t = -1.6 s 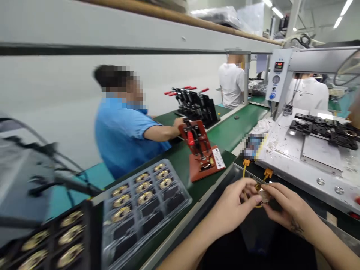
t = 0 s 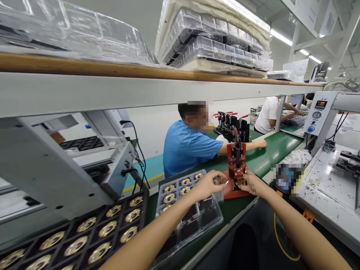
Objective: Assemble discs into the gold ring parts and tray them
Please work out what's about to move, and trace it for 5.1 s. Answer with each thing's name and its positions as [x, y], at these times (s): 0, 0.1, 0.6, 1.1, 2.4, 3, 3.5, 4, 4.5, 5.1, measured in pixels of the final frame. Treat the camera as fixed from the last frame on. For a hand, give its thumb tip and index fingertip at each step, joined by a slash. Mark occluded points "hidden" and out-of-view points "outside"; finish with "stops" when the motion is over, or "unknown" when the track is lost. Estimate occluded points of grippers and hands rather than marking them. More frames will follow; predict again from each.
gold ring part with disc: [223, 181] [218, 180] [197, 187] [202, 196] [235, 217] [164, 215] [121, 268] [125, 252] [125, 252] hidden
gold ring part: [204, 193] [204, 193] [204, 193] [204, 193] [204, 193] [204, 193] [204, 193] [204, 193] [205, 190] [353, 230]
red-handled press lever: [236, 133] [236, 133] [236, 133] [238, 129] [242, 159] stops
left hand: [227, 187]/[226, 182] [221, 186]/[220, 181] [200, 195]/[198, 187] [204, 203]/[206, 190] [238, 216]/[233, 216] [169, 213]/[171, 212] [128, 266]/outside [206, 195]/[201, 198] [206, 193]/[202, 195] [337, 226]/[348, 235]

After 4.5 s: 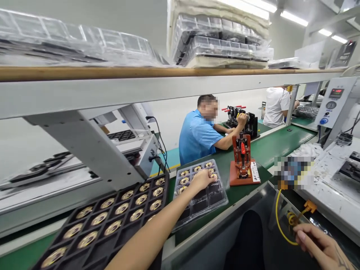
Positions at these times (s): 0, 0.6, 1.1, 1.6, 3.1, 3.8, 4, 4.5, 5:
gold ring part: [213, 176] [353, 219] hidden hidden outside stops
left hand: [214, 179]/[211, 180] [331, 213]/[341, 223] outside outside outside outside outside outside [356, 267]/outside
right hand: [299, 237]/[295, 234] [332, 222]/[331, 207] outside outside outside outside outside outside outside

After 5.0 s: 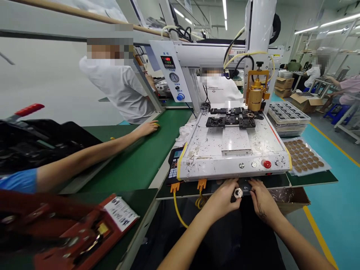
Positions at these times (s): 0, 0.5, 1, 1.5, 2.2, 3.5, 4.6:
gold ring part: [238, 193] [243, 192] [235, 202] [229, 214] [233, 217] [224, 214] [200, 231]
thin bronze disc: hidden [261, 184] [252, 193] [244, 208] [233, 217] [224, 214] [201, 231]
left hand: [238, 198]/[241, 190] [242, 195]/[244, 190] [242, 208]/[235, 195] [225, 212]/[230, 202] [227, 218]/[233, 203] [222, 220]/[220, 199] [199, 232]/[201, 227]
right hand: [253, 191]/[247, 188] [263, 186]/[260, 185] [253, 193]/[254, 192] [246, 202]/[250, 212] [236, 212]/[241, 219] [225, 218]/[225, 215] [208, 236]/[192, 227]

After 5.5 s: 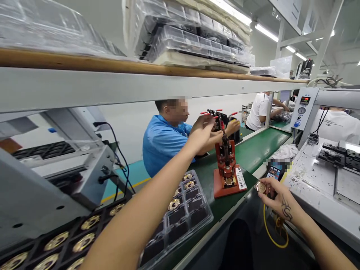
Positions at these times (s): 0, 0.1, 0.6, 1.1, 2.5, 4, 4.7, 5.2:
gold ring part with disc: [229, 181] [229, 181] [228, 179] [192, 180] [210, 213] [205, 224] outside outside
gold ring part: [261, 187] [260, 189] [239, 178] [229, 181] stops
thin bronze disc: [261, 187] [260, 189] [239, 178] [229, 181] hidden hidden hidden hidden
red-handled press lever: [221, 124] [228, 157] stops
left hand: [214, 117]/[216, 121] [213, 143]/[212, 149] [233, 185]/[232, 181] [196, 185]/[194, 179] [214, 219]/[214, 203] [215, 221]/[211, 219] outside [168, 209]/[167, 212]
right hand: [261, 193]/[259, 184] [259, 193]/[257, 185] [239, 183]/[238, 179] [228, 187]/[226, 181] [215, 212]/[211, 213] [219, 217]/[214, 222] [238, 237]/[235, 226] [246, 239]/[243, 233]

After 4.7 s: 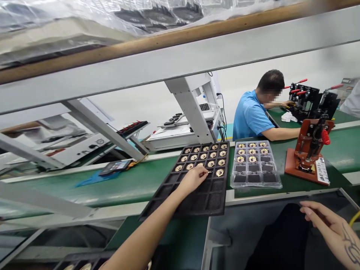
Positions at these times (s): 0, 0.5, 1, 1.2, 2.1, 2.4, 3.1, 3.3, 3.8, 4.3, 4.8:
gold ring part: [252, 159] [252, 159] [271, 151] outside hidden hidden hidden hidden hidden hidden hidden
left hand: [208, 173]/[208, 175] [249, 157]/[247, 158] [269, 153]/[269, 154] [345, 186]/[350, 194] unknown
right hand: [307, 213]/[303, 204] [319, 222]/[313, 215] outside outside unknown

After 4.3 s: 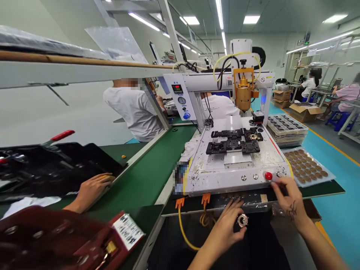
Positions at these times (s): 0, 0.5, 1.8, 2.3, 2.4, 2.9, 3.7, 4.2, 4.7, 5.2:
gold ring part: [242, 221] [242, 215] [237, 210] [245, 210] [244, 213] [228, 225] [230, 234] [230, 233] [226, 230] [204, 245]
thin bronze disc: hidden hidden hidden [259, 200] [257, 203] [245, 218] [230, 235] [230, 233] [226, 230] [204, 245]
left hand: [241, 230]/[245, 218] [243, 226]/[246, 212] [237, 216]/[240, 206] [246, 217]/[247, 207] [247, 220]/[245, 208] [224, 223]/[229, 213] [225, 236]/[231, 218] [231, 239]/[233, 221] [225, 237]/[219, 211] [205, 245]/[207, 244]
right hand: [272, 186]/[273, 185] [250, 199]/[243, 198] [256, 207]/[253, 207] [260, 198]/[257, 197] [256, 200]/[255, 198] [245, 213]/[249, 219] [233, 228]/[239, 236] [233, 229]/[239, 237] [229, 230]/[230, 233] [210, 254]/[197, 241]

